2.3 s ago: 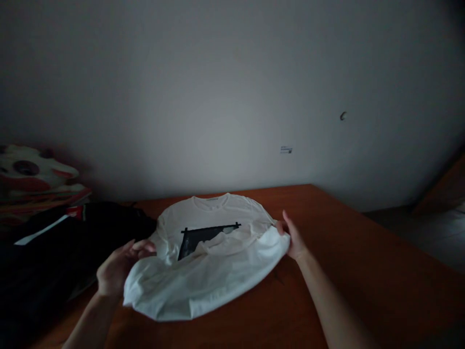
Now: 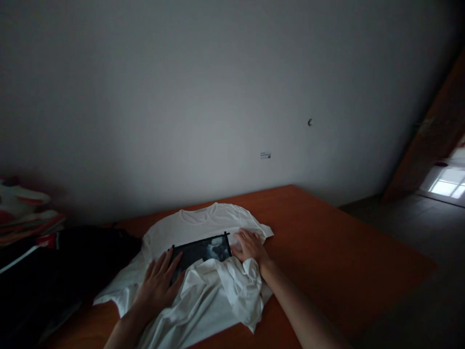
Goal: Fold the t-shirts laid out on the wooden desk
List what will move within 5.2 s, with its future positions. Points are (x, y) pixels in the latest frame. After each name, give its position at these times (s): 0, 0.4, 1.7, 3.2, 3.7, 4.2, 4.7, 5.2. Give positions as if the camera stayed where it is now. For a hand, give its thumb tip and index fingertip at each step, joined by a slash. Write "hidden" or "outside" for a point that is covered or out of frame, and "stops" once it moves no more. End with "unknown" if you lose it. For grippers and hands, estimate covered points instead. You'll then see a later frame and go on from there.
white t-shirt with dark print: (203, 273) (203, 273) (205, 281) (210, 285) (213, 281) (216, 276) (214, 280) (213, 281)
left hand: (179, 273)/(181, 255) (176, 288)/(177, 268) (128, 245)/(135, 247) (154, 284)/(156, 282) (163, 237)/(172, 231) (167, 225)/(172, 223) (165, 261)/(170, 250) (151, 274)/(152, 272)
right hand: (233, 246)/(234, 236) (246, 259)/(244, 242) (177, 251)/(179, 250) (190, 256)/(184, 255) (188, 263)/(183, 263) (193, 252)/(189, 248) (200, 248)/(196, 244) (200, 247)/(196, 242)

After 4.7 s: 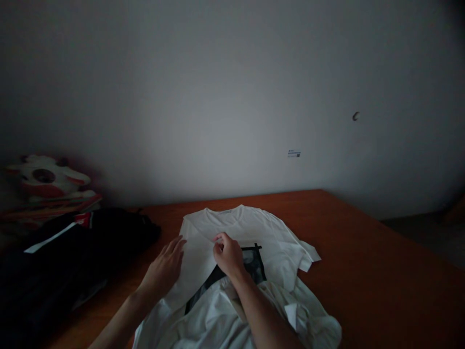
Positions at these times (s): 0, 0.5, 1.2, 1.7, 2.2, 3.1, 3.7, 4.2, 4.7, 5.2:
left hand: (182, 254)/(187, 243) (168, 265)/(169, 263) (171, 272)/(178, 261) (182, 296)/(185, 262) unknown
right hand: (217, 246)/(213, 241) (217, 245)/(213, 239) (166, 336)/(175, 306) (199, 252)/(199, 258) (209, 240)/(207, 244) (268, 236)/(265, 235) (294, 240)/(294, 241) (297, 233)/(299, 230) (299, 223)/(290, 221) (267, 253)/(269, 248)

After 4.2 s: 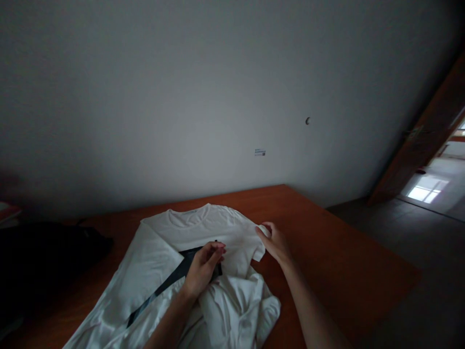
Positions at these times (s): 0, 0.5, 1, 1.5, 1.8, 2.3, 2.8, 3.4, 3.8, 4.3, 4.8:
left hand: (224, 247)/(224, 248) (218, 241)/(217, 239) (218, 245)/(214, 234) (210, 241)/(204, 234) (212, 249)/(215, 242) (206, 242)/(203, 236) (199, 245)/(196, 237) (237, 276)/(238, 266) (234, 278)/(244, 267) (227, 260)/(233, 251) (187, 241)/(188, 233)
right hand: (259, 228)/(261, 224) (259, 219)/(253, 217) (230, 251)/(233, 245) (242, 257)/(235, 249) (240, 261)/(233, 255) (238, 261)/(229, 254) (245, 264)/(236, 258) (236, 239)/(236, 241) (235, 231)/(226, 224) (234, 224)/(233, 222) (229, 232)/(228, 235)

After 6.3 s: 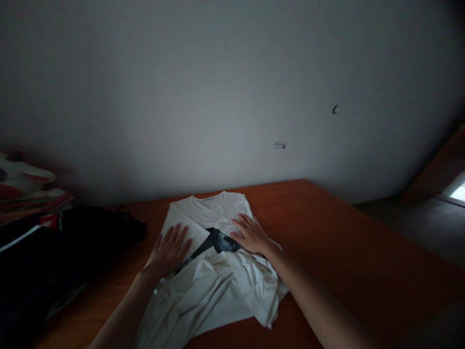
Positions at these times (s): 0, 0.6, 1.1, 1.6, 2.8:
white t-shirt with dark print: (212, 262) (212, 262) (209, 261) (209, 267) (209, 272)
left hand: (179, 248)/(190, 241) (177, 250)/(176, 253) (157, 291)/(144, 304) (159, 304)/(150, 313) (126, 310)/(127, 291)
right hand: (230, 235)/(231, 220) (259, 211)/(257, 225) (260, 214)/(260, 217) (266, 256)/(267, 254) unknown

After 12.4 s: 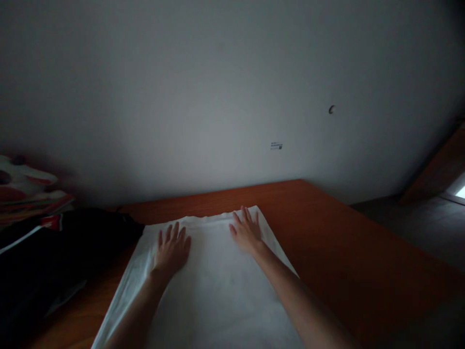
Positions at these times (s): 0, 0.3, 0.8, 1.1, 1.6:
left hand: (189, 239)/(184, 229) (206, 241)/(201, 228) unknown
right hand: (230, 225)/(234, 213) (207, 239)/(212, 227) (234, 234)/(239, 219) (241, 232)/(245, 218) (243, 230)/(248, 218)

